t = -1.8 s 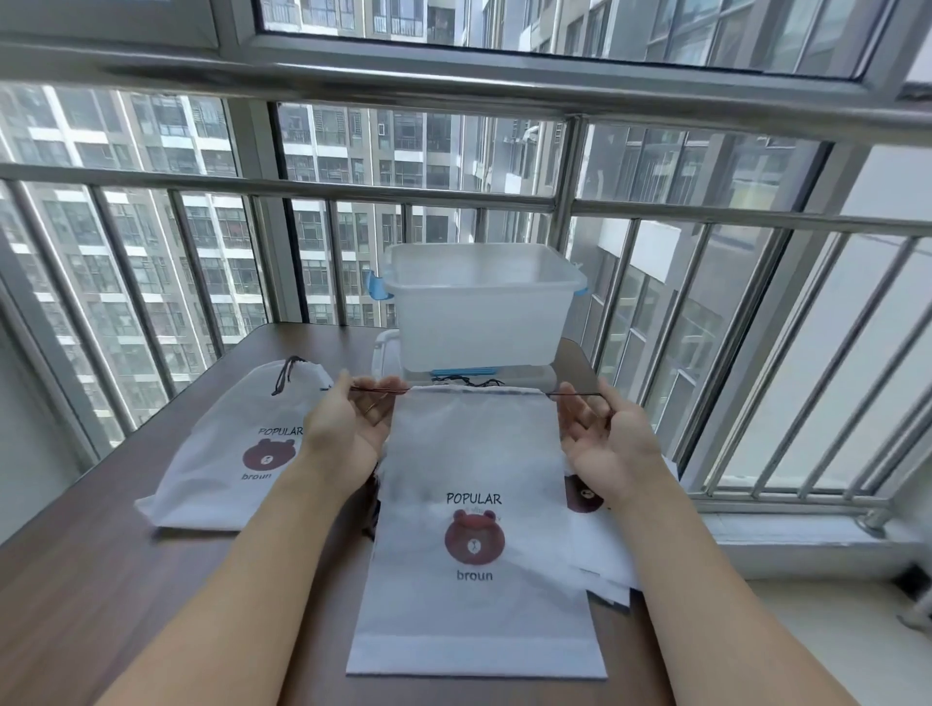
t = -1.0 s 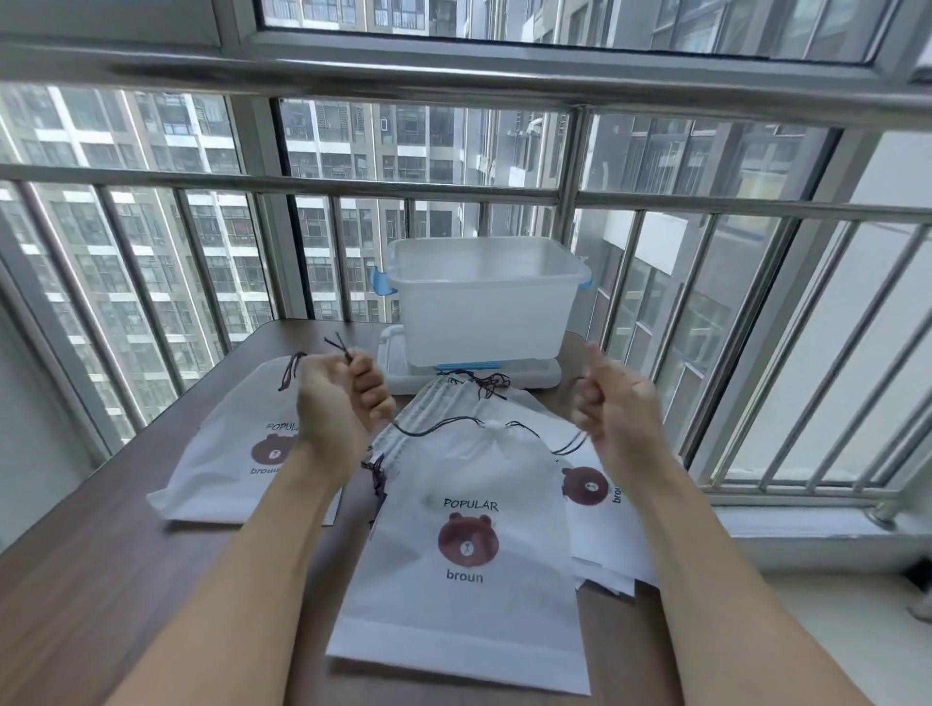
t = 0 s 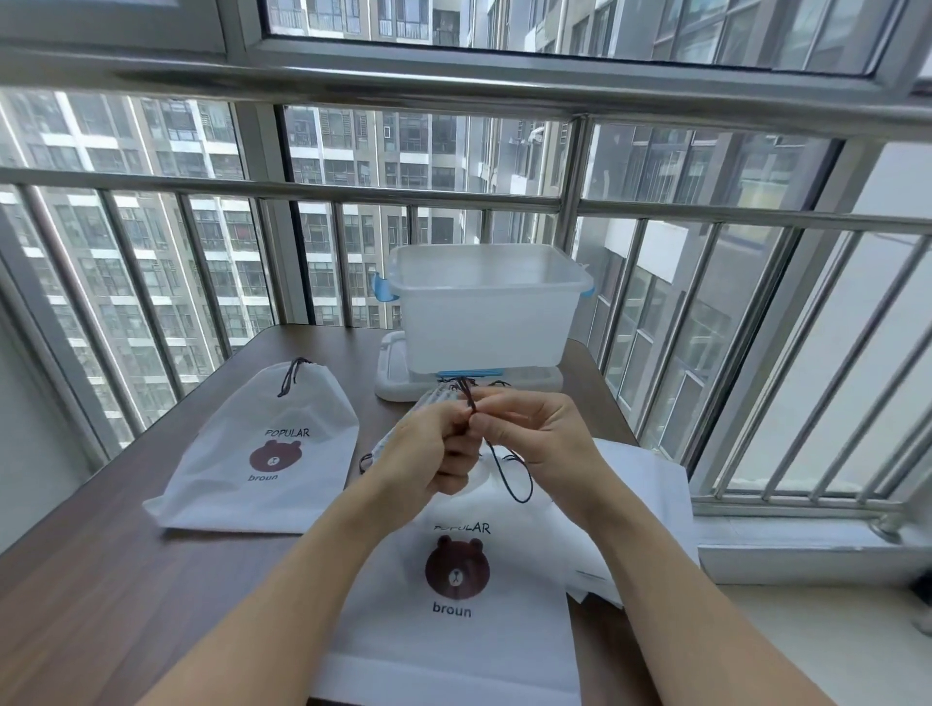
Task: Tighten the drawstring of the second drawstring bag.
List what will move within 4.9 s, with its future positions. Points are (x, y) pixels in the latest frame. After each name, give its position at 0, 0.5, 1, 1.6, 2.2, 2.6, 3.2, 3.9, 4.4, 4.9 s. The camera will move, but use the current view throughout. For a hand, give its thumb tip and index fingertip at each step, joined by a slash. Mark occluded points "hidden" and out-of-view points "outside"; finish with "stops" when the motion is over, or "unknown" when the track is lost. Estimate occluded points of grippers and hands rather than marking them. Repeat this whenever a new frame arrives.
white drawstring bag with bear print: (459, 560) (462, 560) (462, 561) (459, 564) (460, 565) (445, 563) (448, 563) (456, 558) (455, 578) (470, 580)
left hand: (466, 418)/(472, 434) (483, 407)/(499, 433) (435, 383)/(471, 377) (451, 379)/(483, 382) (377, 365)/(393, 397) (337, 353)/(357, 392) (472, 445)/(439, 463) (467, 403)/(487, 418) (482, 416)/(495, 443) (486, 420)/(508, 430)
right hand: (473, 426)/(467, 415) (479, 427)/(474, 398) (486, 425)/(483, 440) (497, 381)/(472, 379) (570, 362)/(549, 358) (585, 398)/(569, 379) (488, 444)/(521, 465) (496, 417)/(510, 447) (488, 425)/(478, 410) (502, 405)/(491, 402)

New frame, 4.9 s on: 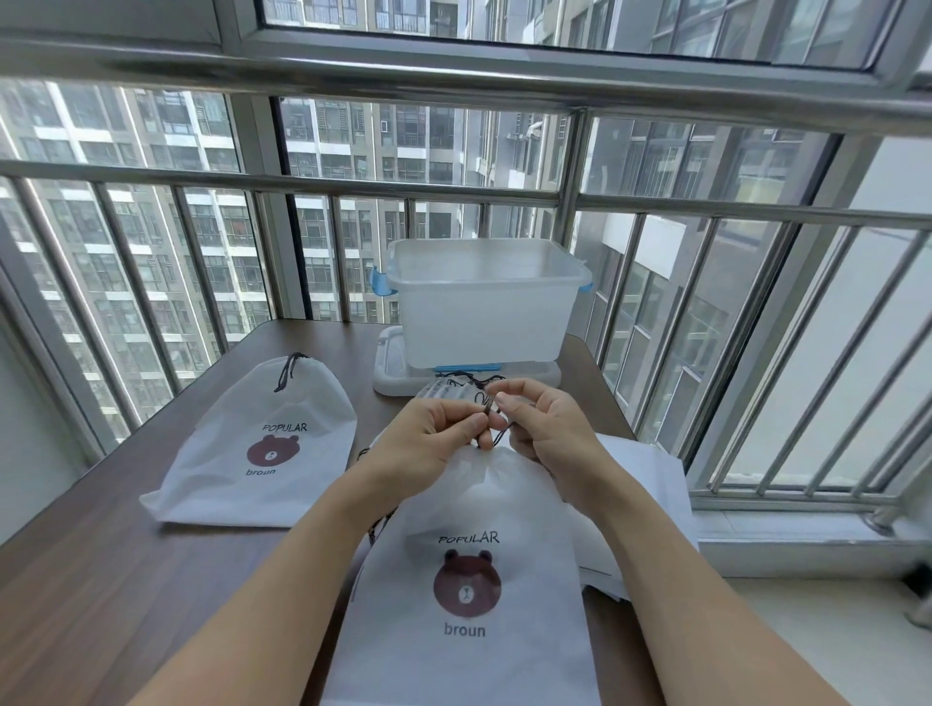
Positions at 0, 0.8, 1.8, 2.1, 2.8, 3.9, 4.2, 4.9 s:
white drawstring bag with bear print: (467, 574) (480, 564) (489, 570) (489, 565) (489, 560) (492, 535) (498, 533) (486, 558)
left hand: (484, 414)/(506, 424) (481, 410)/(477, 395) (465, 407)/(487, 428) (456, 396)/(485, 424) (464, 392)/(494, 431) (469, 404)/(469, 377) (474, 413)/(481, 405) (476, 416)/(487, 407)
right hand: (499, 399)/(488, 396) (508, 408)/(502, 381) (493, 409)/(488, 398) (492, 418)/(491, 413) (481, 413)/(493, 443) (492, 431)/(498, 429) (499, 439)/(499, 431) (480, 429)/(484, 425)

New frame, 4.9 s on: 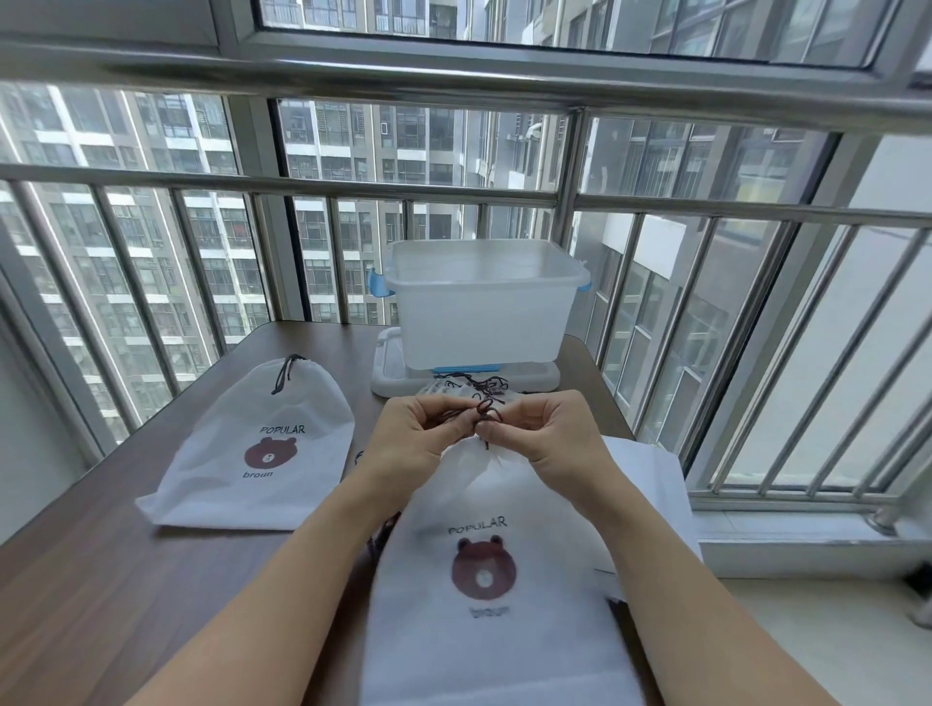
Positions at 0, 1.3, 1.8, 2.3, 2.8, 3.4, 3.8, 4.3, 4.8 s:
white drawstring bag with bear print: (484, 560) (475, 570) (474, 571) (467, 566) (480, 562) (488, 561) (499, 567) (470, 583) (457, 588)
left hand: (474, 417)/(485, 408) (484, 423)/(497, 416) (480, 423)/(493, 415) (479, 424)/(489, 416) (481, 427)/(489, 417) (480, 424)/(491, 416) (478, 425)/(488, 417) (483, 434)/(494, 429) (486, 447)/(498, 439)
right hand: (478, 430)/(482, 426) (500, 438)/(493, 409) (505, 421)/(503, 415) (488, 437)/(493, 424) (495, 434)/(495, 430) (478, 437)/(493, 429) (474, 437)/(483, 447) (490, 448)/(512, 458) (495, 458)/(523, 463)

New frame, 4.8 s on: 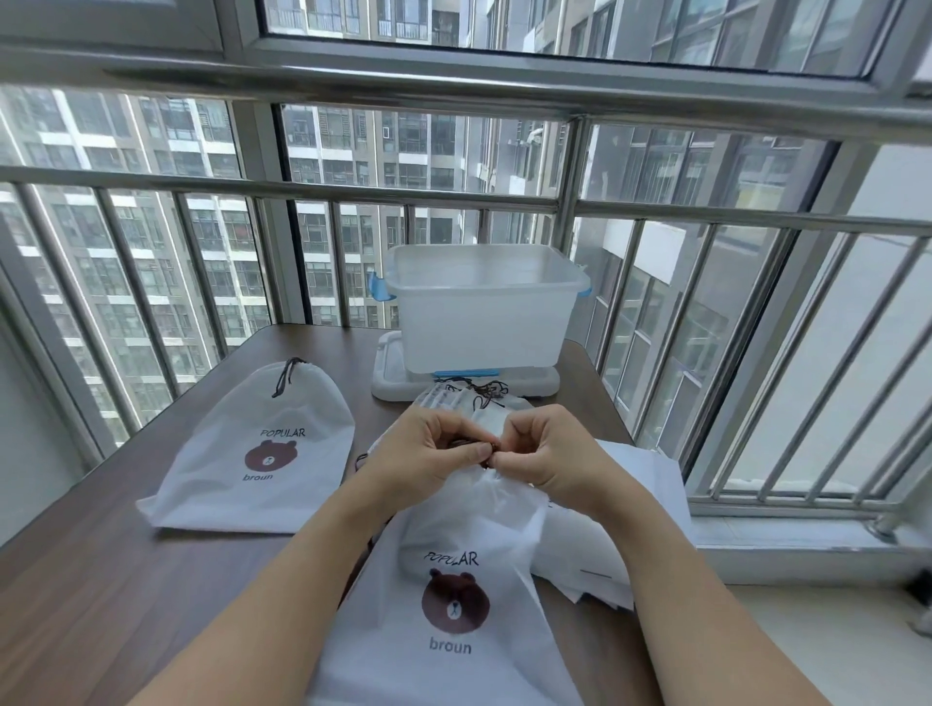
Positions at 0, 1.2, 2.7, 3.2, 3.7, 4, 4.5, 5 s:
white drawstring bag with bear print: (456, 592) (459, 586) (480, 575) (467, 566) (464, 583) (488, 577) (473, 555) (457, 553)
left hand: (487, 451)/(498, 443) (487, 445)/(494, 431) (485, 433)/(491, 422) (483, 428)/(489, 415) (491, 439)/(497, 429) (487, 437)/(480, 403) (476, 420)/(481, 407) (486, 430)/(487, 414)
right hand: (495, 463)/(522, 468) (486, 452)/(503, 448) (505, 399)/(483, 425) (501, 390)/(473, 408) (480, 433)/(479, 435) (483, 445)/(476, 444) (493, 407)/(486, 424) (482, 415)/(485, 436)

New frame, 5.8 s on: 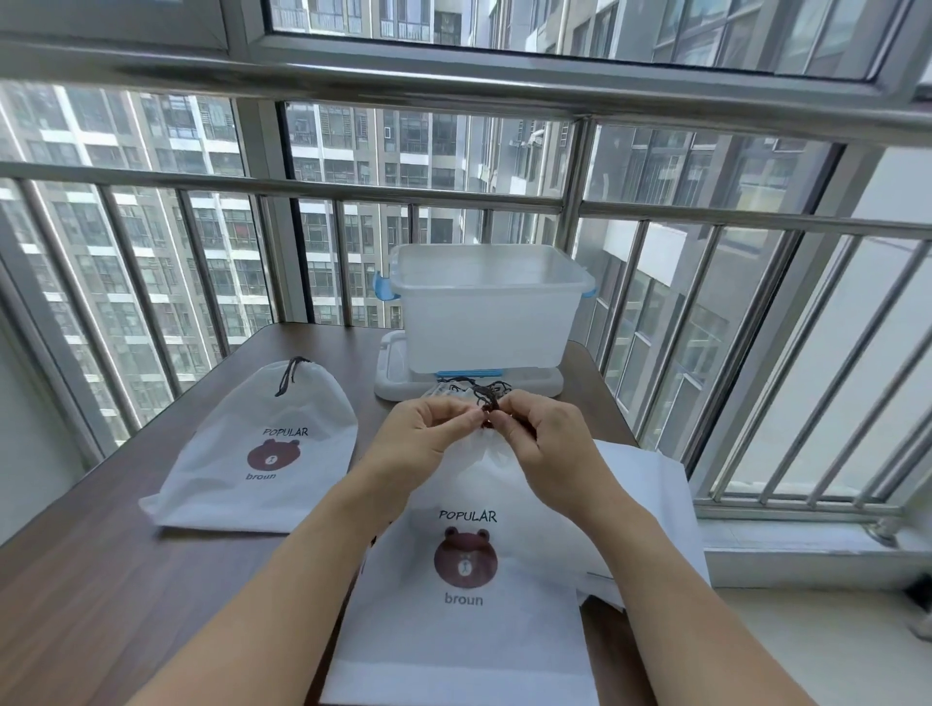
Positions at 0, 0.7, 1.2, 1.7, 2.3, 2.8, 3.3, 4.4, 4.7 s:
white drawstring bag with bear print: (466, 550) (478, 549) (468, 551) (452, 556) (451, 563) (473, 557) (474, 569) (476, 581) (467, 547)
left hand: (481, 414)/(488, 420) (480, 415)/(475, 421) (475, 406)/(485, 424) (492, 428)/(498, 404) (486, 426)/(493, 416) (483, 419)/(496, 432) (481, 419)/(498, 433) (482, 424)/(486, 419) (451, 411)/(452, 395)
right hand: (494, 413)/(504, 438) (505, 407)/(508, 430) (501, 410)/(509, 434) (491, 415)/(489, 437) (487, 421)/(488, 436) (492, 417)/(482, 424) (489, 426)/(477, 413) (492, 414)/(486, 432) (517, 400)/(507, 408)

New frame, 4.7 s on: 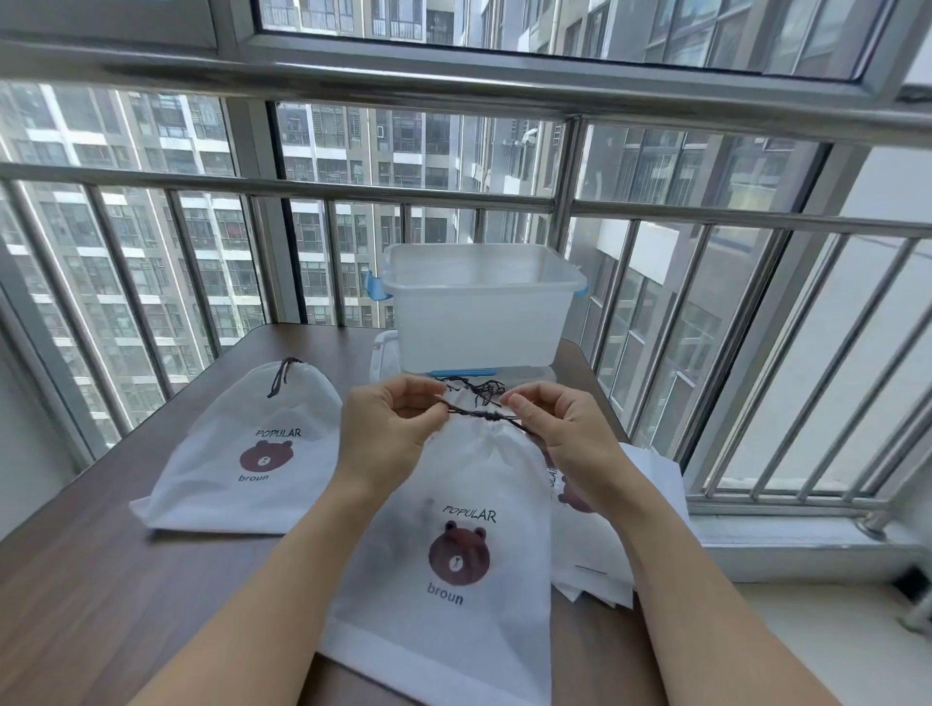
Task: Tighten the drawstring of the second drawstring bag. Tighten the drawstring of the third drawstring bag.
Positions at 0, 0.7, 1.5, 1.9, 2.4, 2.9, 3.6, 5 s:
white drawstring bag with bear print: (460, 546) (453, 523) (252, 493) (242, 482) stops
white drawstring bag with bear print: (574, 502) (574, 502) (553, 504) (526, 506) (501, 512) (478, 534) (492, 541) (509, 560)
left hand: (444, 411)/(445, 394) (477, 420)/(453, 383) (261, 415)/(252, 354) (514, 433)/(481, 393) (457, 428)/(455, 401) (431, 390)/(430, 382) (329, 368)/(326, 381) (491, 418)/(493, 449)
right hand: (509, 399)/(499, 407) (487, 422)/(488, 410) (426, 493)/(445, 463) (498, 387)/(504, 404) (512, 382)/(502, 410) (548, 376)/(522, 389) (612, 393)/(610, 405) (485, 395)/(455, 400)

